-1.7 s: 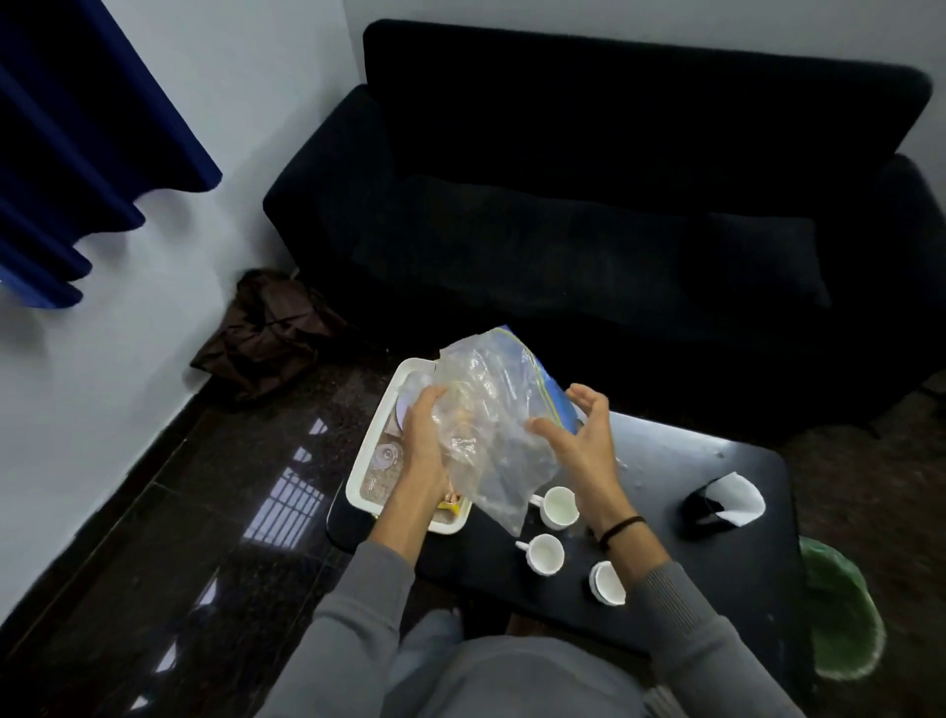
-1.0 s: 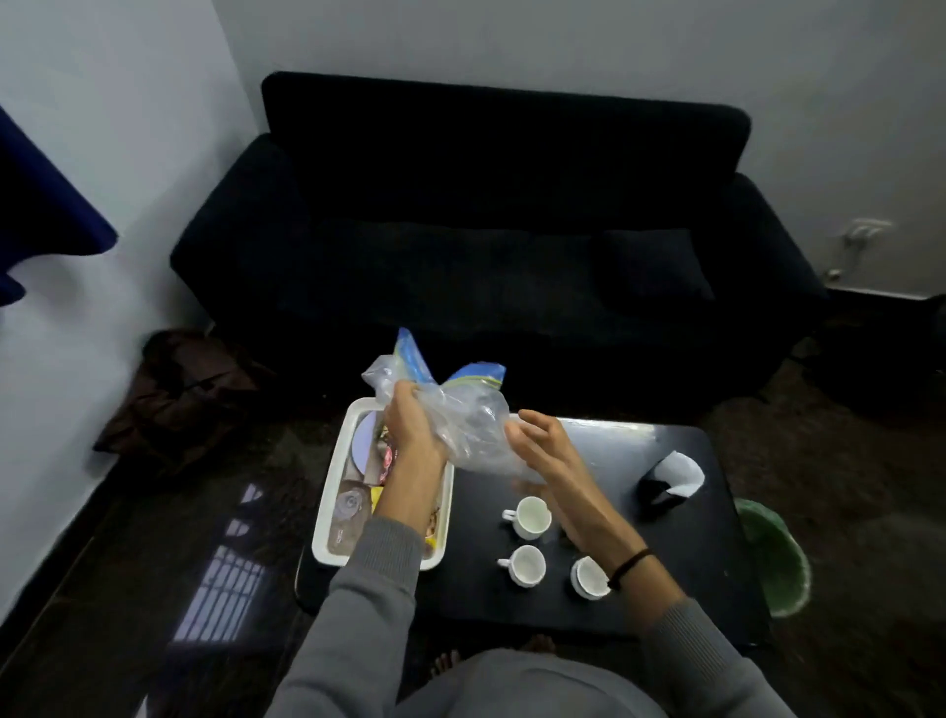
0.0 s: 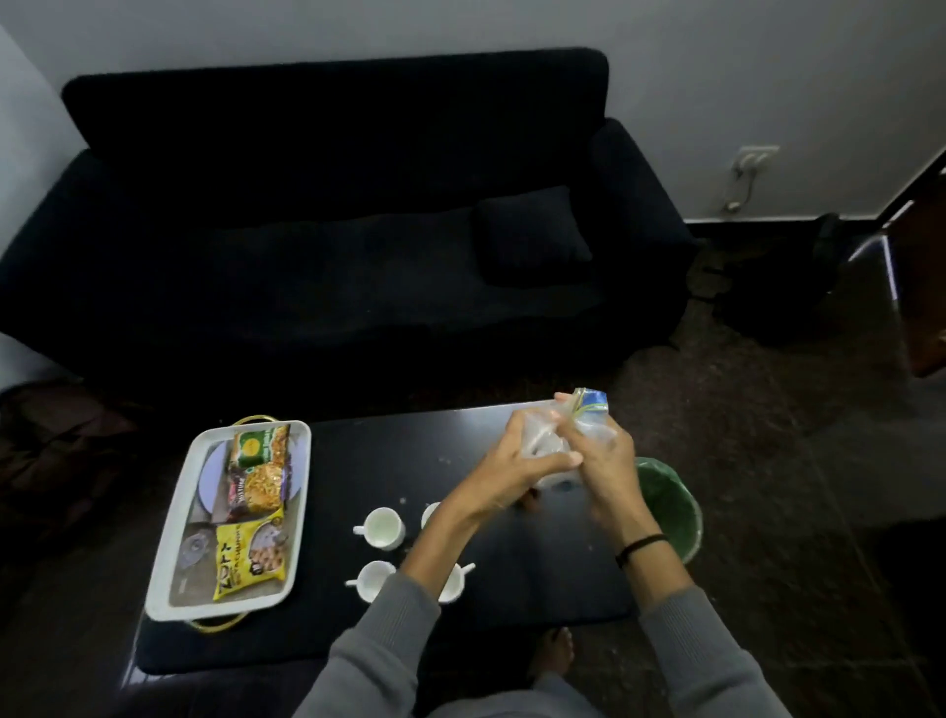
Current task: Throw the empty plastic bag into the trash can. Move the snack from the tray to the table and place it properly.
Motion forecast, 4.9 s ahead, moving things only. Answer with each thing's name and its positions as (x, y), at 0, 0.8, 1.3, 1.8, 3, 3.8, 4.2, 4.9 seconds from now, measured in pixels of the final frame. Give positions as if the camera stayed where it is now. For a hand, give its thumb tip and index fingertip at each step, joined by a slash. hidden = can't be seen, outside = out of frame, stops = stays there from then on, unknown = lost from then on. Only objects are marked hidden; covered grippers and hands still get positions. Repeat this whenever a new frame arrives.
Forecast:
clear plastic bag with blue zip strip: (566, 429) (661, 468) (685, 483) (648, 505) hidden hidden hidden hidden
yellow Zoff soya chunks packet: (250, 554) (250, 554) (250, 554) (250, 554) (250, 554) (259, 546) (238, 543) (258, 484)
left hand: (579, 455)/(560, 422) (665, 481)/(675, 477) (659, 497)/(660, 495) (645, 498)/(654, 502) (398, 490)/(407, 484) (247, 555)/(218, 559) (227, 554)/(220, 544) (248, 488)/(248, 481)
right hand: (548, 416)/(554, 401) (652, 497)/(677, 438) (685, 507)/(699, 476) (656, 520)/(672, 509) (408, 484)/(410, 482) (258, 552)/(256, 544) (248, 542)/(252, 515) (262, 478)/(274, 484)

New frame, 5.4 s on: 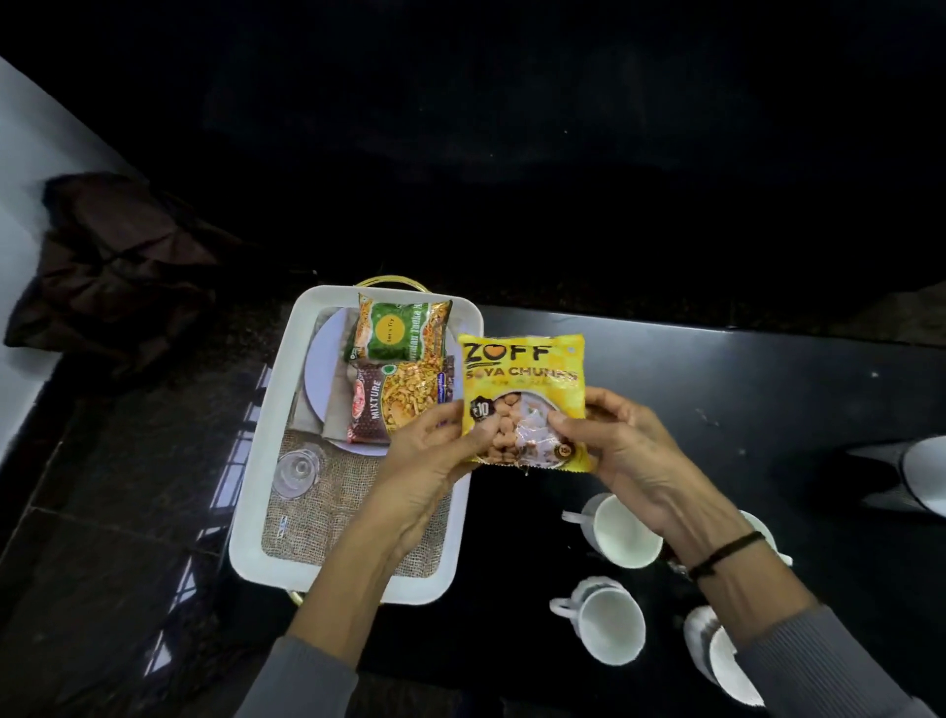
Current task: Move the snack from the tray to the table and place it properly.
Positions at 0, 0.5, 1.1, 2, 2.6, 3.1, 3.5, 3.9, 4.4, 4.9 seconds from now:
yellow Zoff soya chunks packet: (525, 401) (596, 408) (560, 372) stops
brown mixture snack packet: (401, 400) (401, 400) (401, 400) (397, 401) (377, 443) (464, 408) (589, 384) (647, 389) (648, 389) (655, 378)
left hand: (489, 432)/(474, 407) (552, 446)/(526, 388) (540, 408)/(550, 361) (379, 428)/(364, 377) (376, 421)/(362, 417) (445, 386)/(440, 374) (593, 388)/(561, 361) (620, 392)/(588, 329) (595, 412)/(586, 354) (578, 407)/(572, 345)
right hand: (549, 427)/(550, 402) (592, 379)/(589, 395) (578, 391)/(569, 356) (413, 421)/(401, 368) (381, 436)/(386, 401) (453, 375)/(465, 369) (597, 359)/(605, 353) (662, 382)/(697, 354) (643, 398)/(640, 351) (617, 386)/(621, 343)

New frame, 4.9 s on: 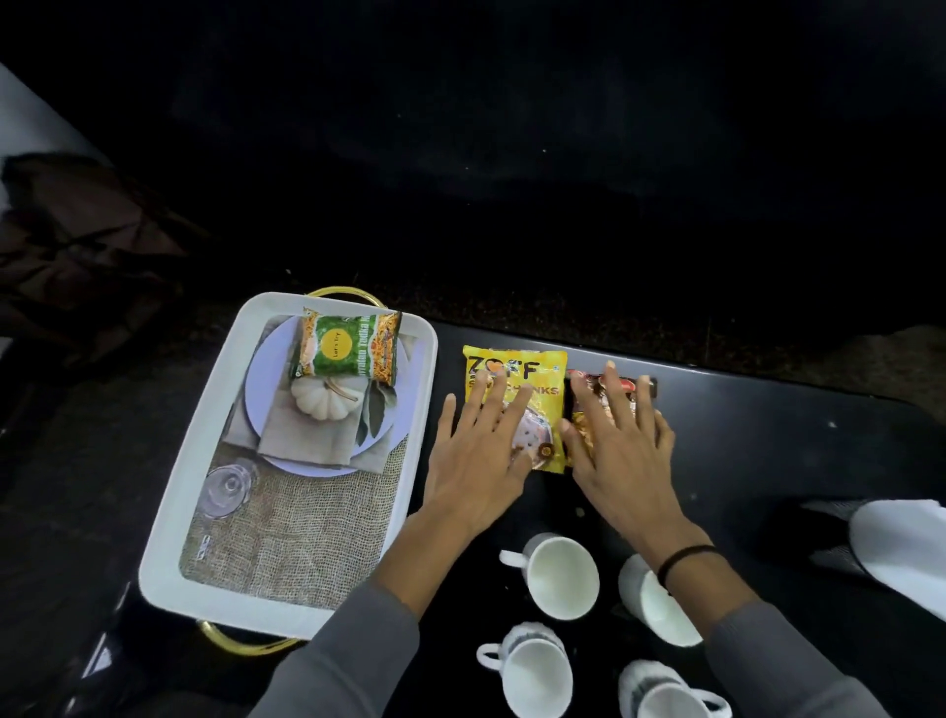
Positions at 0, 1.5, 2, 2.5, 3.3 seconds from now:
brown mixture snack packet: (609, 415) (611, 432) (611, 432) (611, 432) (630, 428)
green snack packet: (347, 345) (389, 377) (659, 392) (705, 422) (725, 444)
left hand: (526, 440)/(524, 374) (385, 378)/(375, 365) (609, 412)/(588, 391) (569, 427)/(561, 375) (551, 442)/(553, 401)
right hand: (567, 421)/(576, 376) (392, 364)/(389, 379) (664, 375)/(649, 389) (667, 414)/(697, 386) (598, 475)/(604, 432)

